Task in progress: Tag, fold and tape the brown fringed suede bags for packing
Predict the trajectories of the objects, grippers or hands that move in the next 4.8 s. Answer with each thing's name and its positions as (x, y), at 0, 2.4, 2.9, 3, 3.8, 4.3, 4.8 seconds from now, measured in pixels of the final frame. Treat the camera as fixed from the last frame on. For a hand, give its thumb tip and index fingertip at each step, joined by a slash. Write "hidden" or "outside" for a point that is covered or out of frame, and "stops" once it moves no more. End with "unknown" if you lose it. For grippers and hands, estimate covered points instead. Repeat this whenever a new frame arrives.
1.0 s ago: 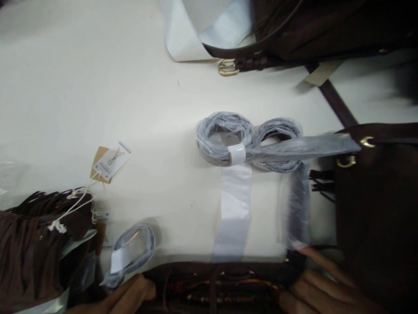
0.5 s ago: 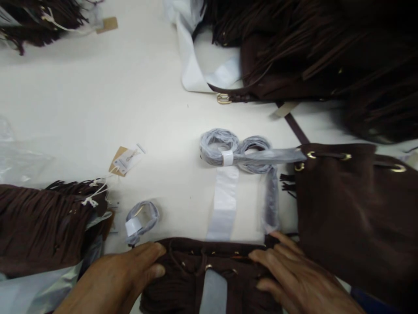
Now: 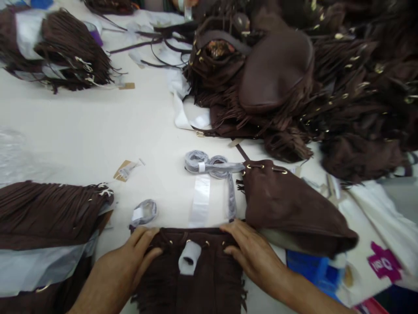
brown fringed suede bag: (191, 283) (189, 254) (189, 254) (189, 254) (190, 242) (196, 247) (203, 254)

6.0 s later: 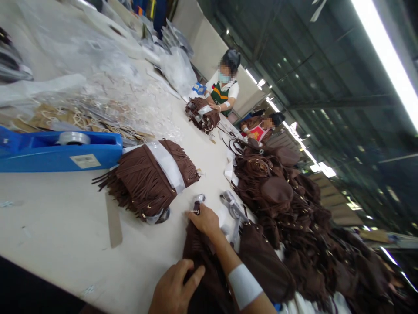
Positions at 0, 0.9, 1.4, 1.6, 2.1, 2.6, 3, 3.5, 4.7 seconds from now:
brown fringed suede bag: (206, 266) (204, 268) (198, 267) (199, 258) (197, 255) (189, 255) (181, 249) (178, 246) (181, 238)
left hand: (191, 282)/(203, 269) (177, 272)/(203, 257) (173, 264)/(189, 257) (176, 263)/(190, 254) (179, 273)/(191, 268) (176, 274)/(190, 271) outside/(222, 303) outside/(218, 313) (208, 301)/(223, 296)
right hand: (189, 211)/(198, 213) (198, 203)/(200, 206) (200, 207)/(208, 204) (203, 265)/(210, 241) (202, 305)/(199, 291) outside/(195, 301) outside outside outside

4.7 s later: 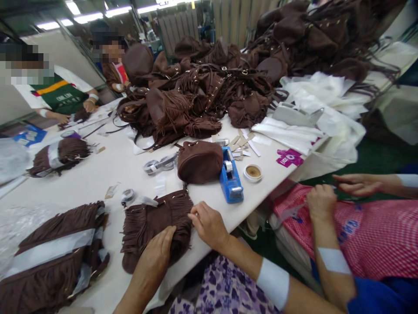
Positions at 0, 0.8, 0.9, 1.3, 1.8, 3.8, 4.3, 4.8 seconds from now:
brown fringed suede bag: (157, 229) (154, 235) (153, 237) (155, 237) (153, 237) (155, 235) (155, 233) (150, 237)
left hand: (166, 247)/(175, 229) (171, 247)/(171, 241) (170, 257)/(169, 249) (184, 248)/(184, 244) (178, 249)/(173, 249) (187, 255)/(189, 250) (182, 256)/(187, 247) (150, 254)/(150, 235)
right hand: (191, 216)/(191, 216) (187, 245)/(189, 243) (188, 245)/(189, 243) (193, 246)/(186, 245) (185, 241)/(180, 238) (161, 186)/(169, 188) (162, 189)/(168, 187) (171, 261)/(182, 230)

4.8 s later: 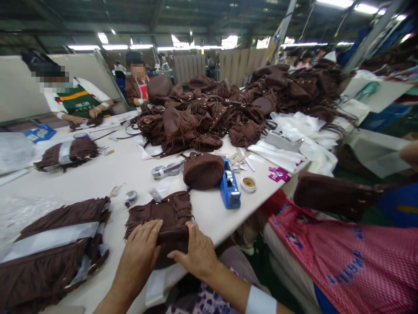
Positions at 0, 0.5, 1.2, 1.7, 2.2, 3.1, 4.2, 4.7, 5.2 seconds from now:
left hand: (159, 241)/(162, 223) (158, 242)/(164, 229) (152, 241)/(163, 233) (147, 247)/(164, 238) (152, 257)/(166, 239) (157, 261)/(168, 246) (164, 265)/(169, 249) (158, 256)/(163, 240) (150, 262)/(158, 245)
right hand: (176, 253)/(187, 224) (197, 220)/(190, 220) (191, 243)/(188, 237) (189, 237)/(187, 237) (189, 237)/(182, 232) (175, 253)/(172, 245) (176, 266)/(168, 251) (176, 248)/(169, 242) (166, 247)/(167, 249)

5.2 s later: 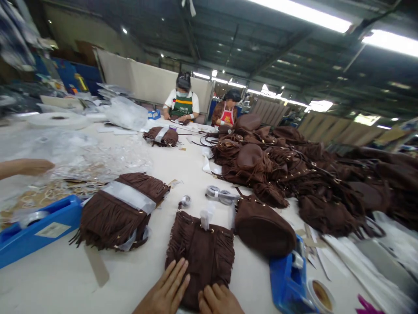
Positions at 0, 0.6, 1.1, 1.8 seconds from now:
brown fringed suede bag: (200, 258) (192, 263) (190, 254) (193, 252)
left hand: (175, 289)/(191, 276) (174, 294)/(186, 275) (161, 292)/(173, 271) (162, 276)/(169, 275)
right hand: (201, 292)/(198, 293) (173, 215)/(182, 212) (177, 210)/(182, 209) (183, 204)/(187, 207)

